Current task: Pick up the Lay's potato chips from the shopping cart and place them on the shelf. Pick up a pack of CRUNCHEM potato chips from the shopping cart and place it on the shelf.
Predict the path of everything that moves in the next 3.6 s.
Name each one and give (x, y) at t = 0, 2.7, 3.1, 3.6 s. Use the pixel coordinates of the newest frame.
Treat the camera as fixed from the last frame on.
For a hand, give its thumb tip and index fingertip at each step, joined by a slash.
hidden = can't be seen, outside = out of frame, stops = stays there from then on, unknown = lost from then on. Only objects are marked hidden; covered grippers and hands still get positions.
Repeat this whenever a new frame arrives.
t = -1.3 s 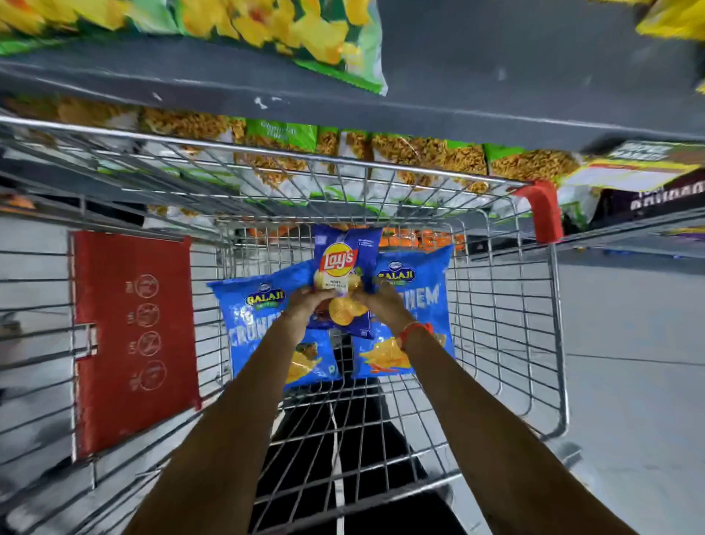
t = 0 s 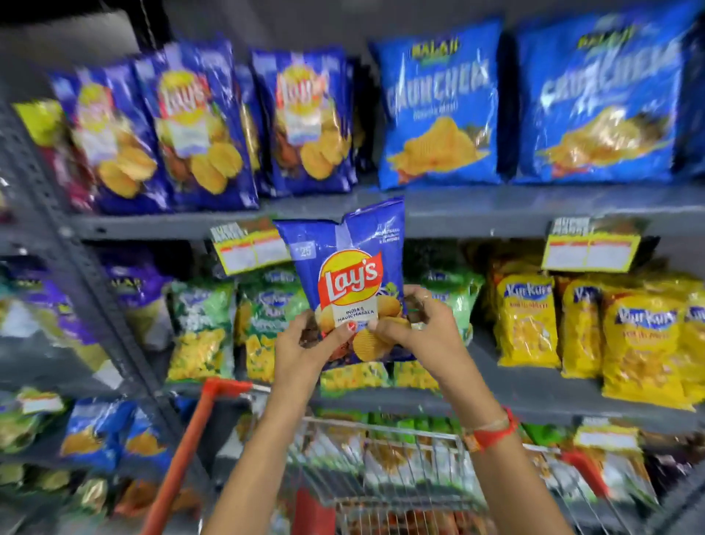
dark blue Lay's chips bag: (350, 287) hidden hidden (313, 157)
blue Balaji Crunchem chips bag: hidden outside (418, 514) (450, 360)
left hand: (350, 324)/(341, 314) outside outside/(392, 525) (422, 404)/(406, 367)
right hand: (371, 329)/(384, 303) outside outside (473, 422)/(482, 374)

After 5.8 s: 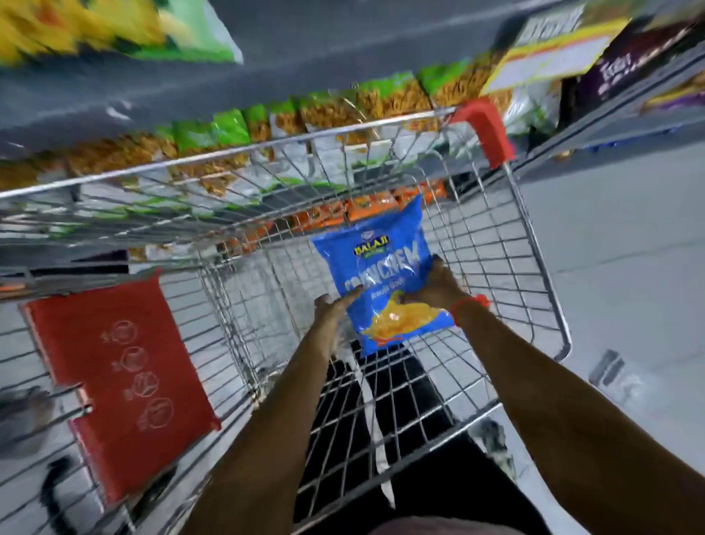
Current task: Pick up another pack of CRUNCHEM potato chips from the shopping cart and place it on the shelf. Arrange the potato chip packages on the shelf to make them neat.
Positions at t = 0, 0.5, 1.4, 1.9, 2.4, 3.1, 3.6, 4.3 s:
left hand: (362, 290)/(341, 297) (372, 310)/(358, 297) unknown
right hand: (393, 300)/(427, 266) (400, 309)/(425, 285) unknown

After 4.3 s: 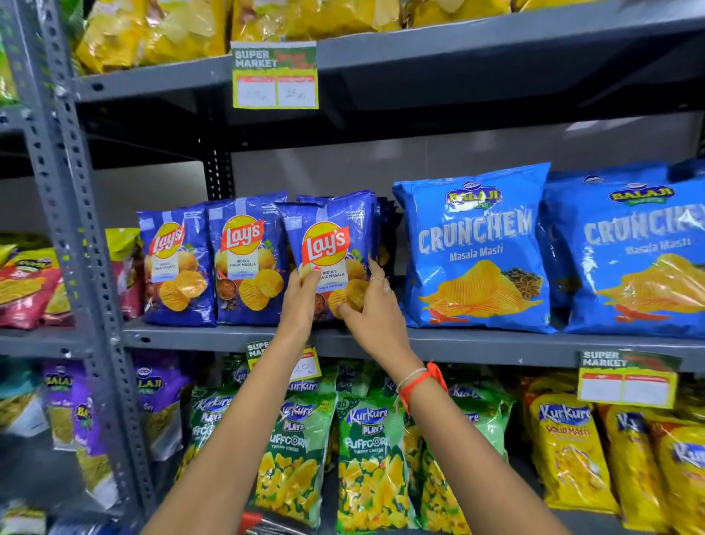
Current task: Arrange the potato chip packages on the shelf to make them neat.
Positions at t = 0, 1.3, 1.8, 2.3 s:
dark blue Lay's chips bag: (329, 259) (303, 266) stops
left hand: (316, 269)/(314, 261) (470, 312)/(424, 265) (562, 288)/(554, 254) (634, 304)/(566, 267)
right hand: (335, 301)/(370, 257) (508, 301)/(527, 258) (646, 256)/(691, 210) (689, 301)/outside

